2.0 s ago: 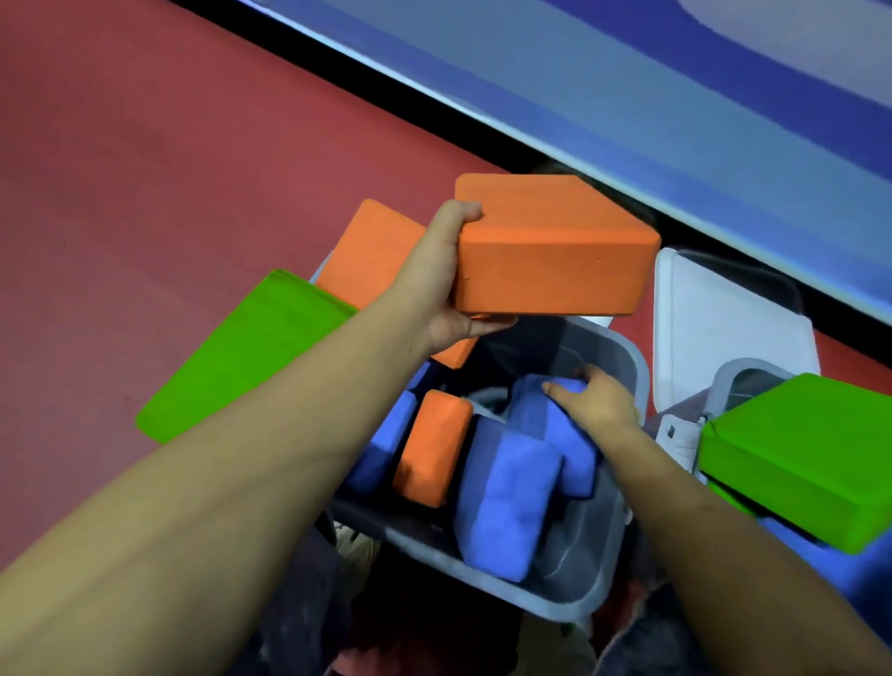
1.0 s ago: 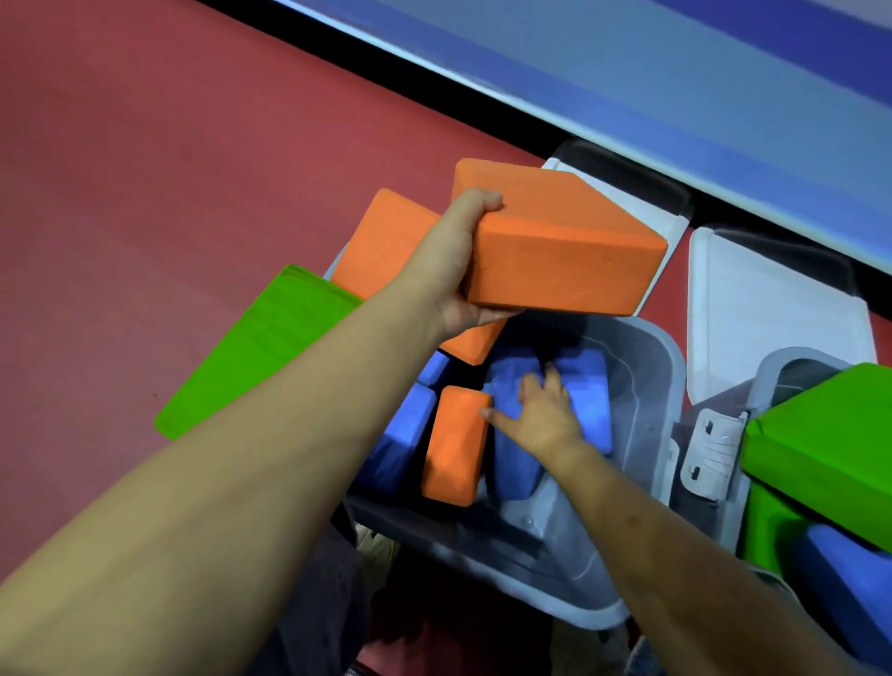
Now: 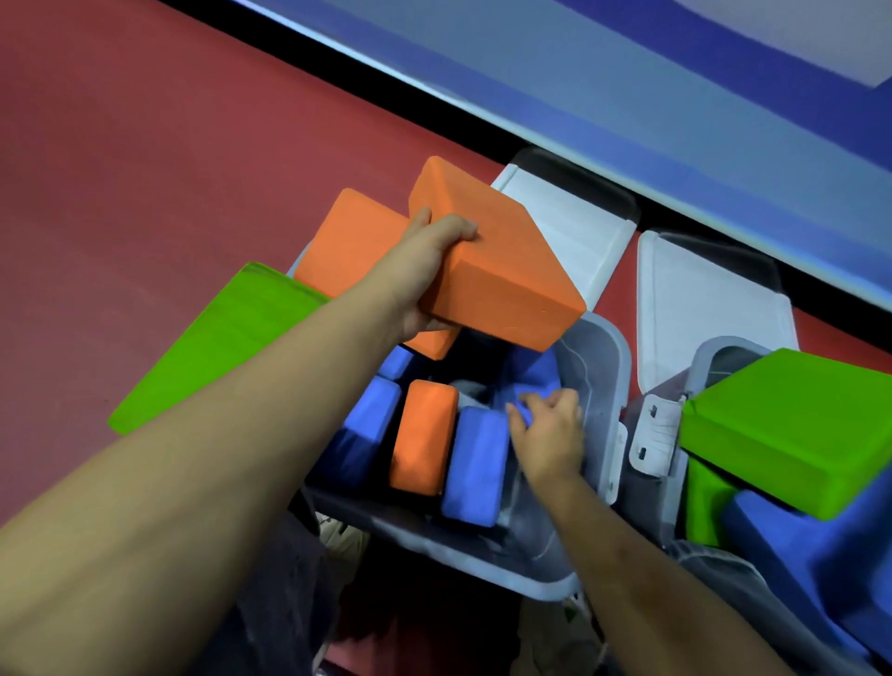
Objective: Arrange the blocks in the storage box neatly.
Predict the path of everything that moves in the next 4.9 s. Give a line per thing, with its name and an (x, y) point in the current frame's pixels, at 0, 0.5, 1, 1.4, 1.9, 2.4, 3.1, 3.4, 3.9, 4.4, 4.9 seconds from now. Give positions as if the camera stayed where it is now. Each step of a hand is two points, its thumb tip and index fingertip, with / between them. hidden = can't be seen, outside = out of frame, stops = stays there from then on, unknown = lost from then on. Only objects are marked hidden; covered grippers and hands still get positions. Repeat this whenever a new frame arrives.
orange foam block: (498, 256) (499, 254) (502, 264) (507, 267) (513, 280) (519, 282) (506, 279) (503, 274) (509, 280) (557, 268) (620, 317)
blue foam block: (532, 382) (536, 408) (530, 466) (530, 465) (526, 473) (524, 470) (533, 482) stops
left hand: (478, 227)/(438, 207) (475, 223)/(445, 212) (490, 231)/(447, 211) (497, 243)/(450, 216) (507, 259)/(460, 225) (514, 260)/(471, 228) (494, 239)/(453, 215) (486, 230)/(463, 215) (497, 234)/(455, 214) (517, 247)/(497, 227) (562, 316)/(551, 320)
right hand: (510, 407)/(526, 393) (514, 413)/(561, 380) (500, 489)/(549, 431) (495, 493)/(549, 433) (489, 504)/(542, 444) (487, 498)/(536, 447) (418, 412)/(444, 363) (403, 468)/(435, 383) (426, 463)/(455, 387) (554, 397)/(563, 384) (635, 322)/(728, 364)

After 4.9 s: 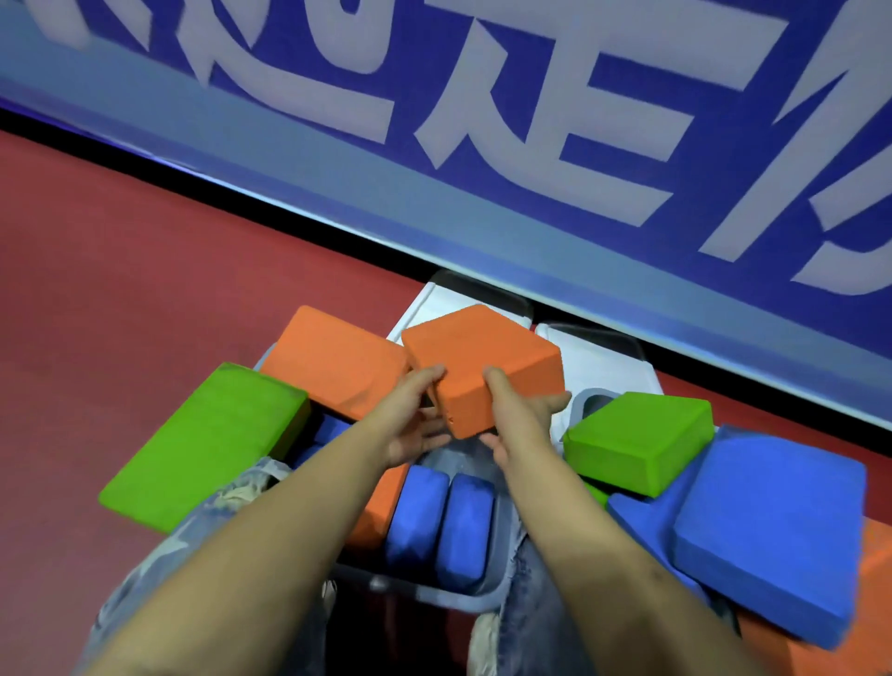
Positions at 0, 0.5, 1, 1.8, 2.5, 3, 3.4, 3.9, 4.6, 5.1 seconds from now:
orange foam block: (484, 365) (476, 385) (468, 398) (481, 401) (488, 406) (479, 403) (474, 406) (473, 406) (460, 407) (450, 397)
orange foam block: (336, 360) (336, 360) (338, 363) (389, 334) (391, 396) (410, 402) (404, 411) (404, 403) (396, 404) (393, 399)
left hand: (447, 366)/(447, 375) (351, 389)/(336, 413) (372, 390)/(346, 404) (362, 333)/(325, 330) (406, 347)/(374, 332) (430, 357)/(397, 342) (423, 366)/(391, 350) (409, 443)/(390, 356) (413, 403)/(398, 354) (396, 421)/(390, 381)
right hand: (487, 364)/(556, 389) (478, 393)/(532, 339) (462, 403)/(510, 350) (481, 404)/(528, 354) (486, 413)/(531, 363) (474, 413)/(516, 361) (472, 417)/(510, 364) (466, 412)/(508, 366) (454, 408)/(502, 375) (432, 399)/(479, 372)

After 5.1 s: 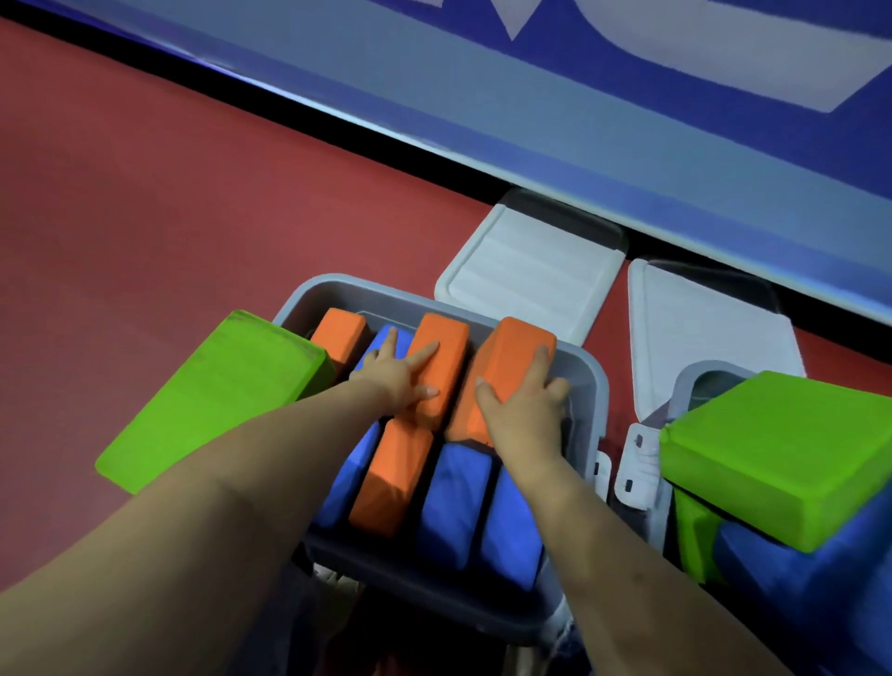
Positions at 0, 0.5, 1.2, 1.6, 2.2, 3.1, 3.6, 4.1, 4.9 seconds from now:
orange foam block: (505, 374) (481, 384) (468, 394) (477, 388) stops
green foam block: (213, 397) (213, 397) (213, 397) (213, 397) (248, 415) (415, 421) (631, 407) (614, 410) (529, 402)
left hand: (436, 392)/(433, 341) (440, 398)/(437, 352) (426, 401)/(426, 355) (376, 439)/(377, 411) (176, 409)/(145, 420) (391, 355)/(390, 372) (559, 349)/(570, 363) (494, 457)/(485, 416) (490, 531)/(507, 478)
right hand: (479, 376)/(548, 341) (460, 408)/(506, 357) (451, 422)/(489, 375) (419, 409)/(445, 390) (264, 495)/(302, 479) (415, 519)/(479, 413) (621, 463)/(706, 428) (604, 449)/(670, 435) (524, 420)/(550, 373)

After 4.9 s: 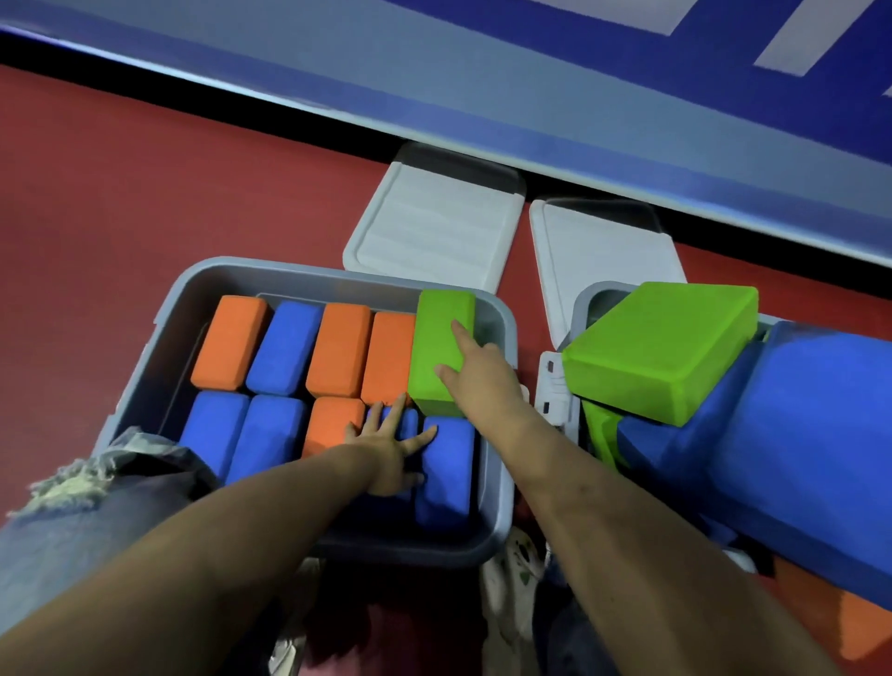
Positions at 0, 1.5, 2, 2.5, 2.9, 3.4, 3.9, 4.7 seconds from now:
grey plastic storage box: (718, 446) (718, 446) (718, 446) (718, 446) (718, 446) (718, 446) (714, 446) (741, 543)
left hand: (426, 476)/(436, 425) (429, 381)/(423, 335) (427, 382)/(430, 344) (584, 376)/(547, 358) outside/(866, 450) (750, 537)/(738, 572) (628, 457)/(641, 503) (680, 500)/(652, 521)
right hand: (438, 366)/(456, 318) (438, 391)/(456, 371) (435, 394)/(455, 377) (645, 464)/(641, 458) outside (772, 632)/(716, 606) (722, 561)/(708, 562) outside

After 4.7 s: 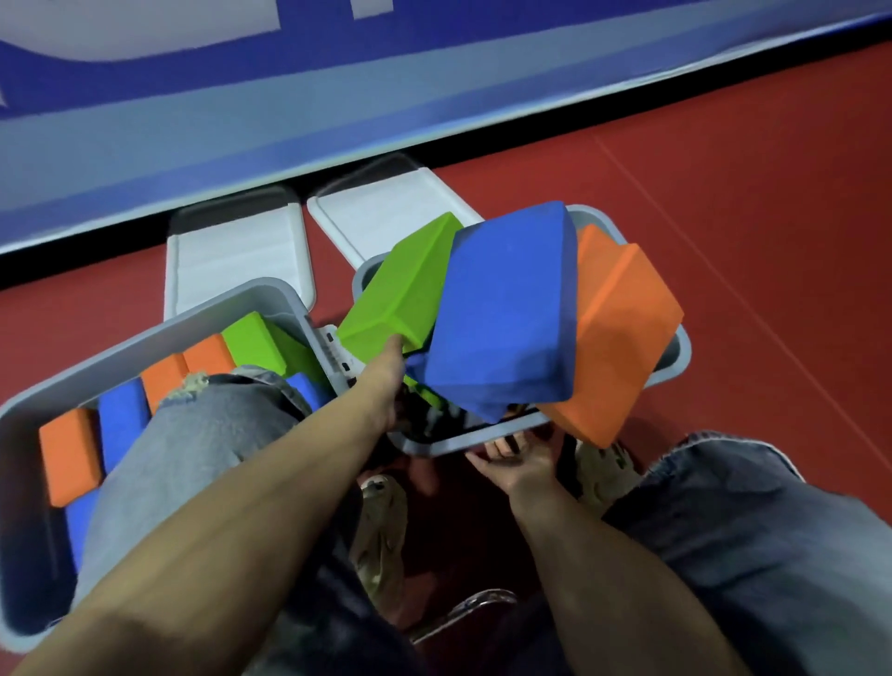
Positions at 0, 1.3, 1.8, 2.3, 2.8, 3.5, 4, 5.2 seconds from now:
green foam block: (400, 289) (400, 289) (400, 289) (400, 289) (400, 289) (400, 289) (408, 274) (403, 234)
blue foam block: (503, 302) (530, 290) (576, 258) (605, 225) (588, 246) (603, 278) (574, 330) (574, 330)
orange foam block: (617, 334) (632, 289) (689, 302) (673, 294) (669, 295) (758, 225) (651, 79) (496, 148)
left hand: (403, 333)/(415, 360) (503, 317)/(473, 276) (560, 265)/(518, 226) (574, 235)/(523, 241) (587, 306)/(515, 276) (608, 333)/(536, 272) (456, 287)/(426, 240) (368, 229)/(369, 235)
right hand: (531, 434)/(520, 430) (602, 311)/(631, 329) (615, 364)/(655, 326) (650, 334)/(667, 311) (652, 331)/(649, 352) (716, 263)/(803, 294) (609, 193)/(733, 161) (551, 162)/(530, 183)

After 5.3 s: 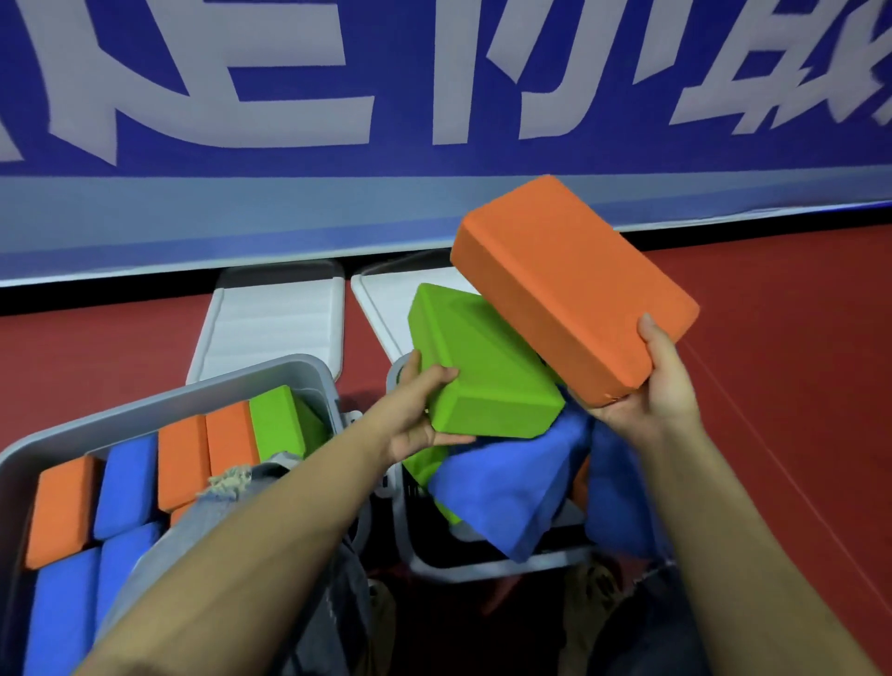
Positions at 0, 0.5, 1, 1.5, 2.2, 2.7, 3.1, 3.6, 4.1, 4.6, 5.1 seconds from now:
green foam block: (485, 365) (533, 420) (525, 434) (525, 434) (525, 434) (525, 434) (525, 434) (521, 447) (517, 440) (529, 429) (529, 429)
orange foam block: (573, 287) (617, 359) (589, 360) (590, 345) (591, 347) (595, 347) (594, 346) (586, 362) (605, 358) (610, 335) (619, 357)
green foam block: (425, 467) (425, 467) (425, 467) (420, 413) (422, 413) (424, 412) (433, 420) (429, 401) stops
blue foam block: (509, 485) (509, 485) (509, 485) (509, 485) (509, 485) (509, 485) (509, 485) (509, 485) (509, 485) (494, 504) (472, 503)
left hand: (456, 373)/(438, 351) (487, 448)/(503, 414) (448, 374)/(485, 391) (422, 449)/(417, 456) (453, 438)/(415, 429) (444, 374)/(420, 367) (422, 427)/(437, 409) (480, 378)/(475, 402) (475, 413)/(471, 442) (452, 414)/(473, 439) (469, 472)/(464, 427)
right hand: (634, 318)/(609, 320) (686, 377)/(679, 372) (589, 360)/(577, 345) (504, 379)/(499, 325) (519, 382)/(501, 331) (533, 383)/(510, 334) (541, 387)/(514, 336) (541, 420)/(538, 324) (574, 432)/(609, 342) (599, 408)/(640, 322) (591, 417)/(616, 332)

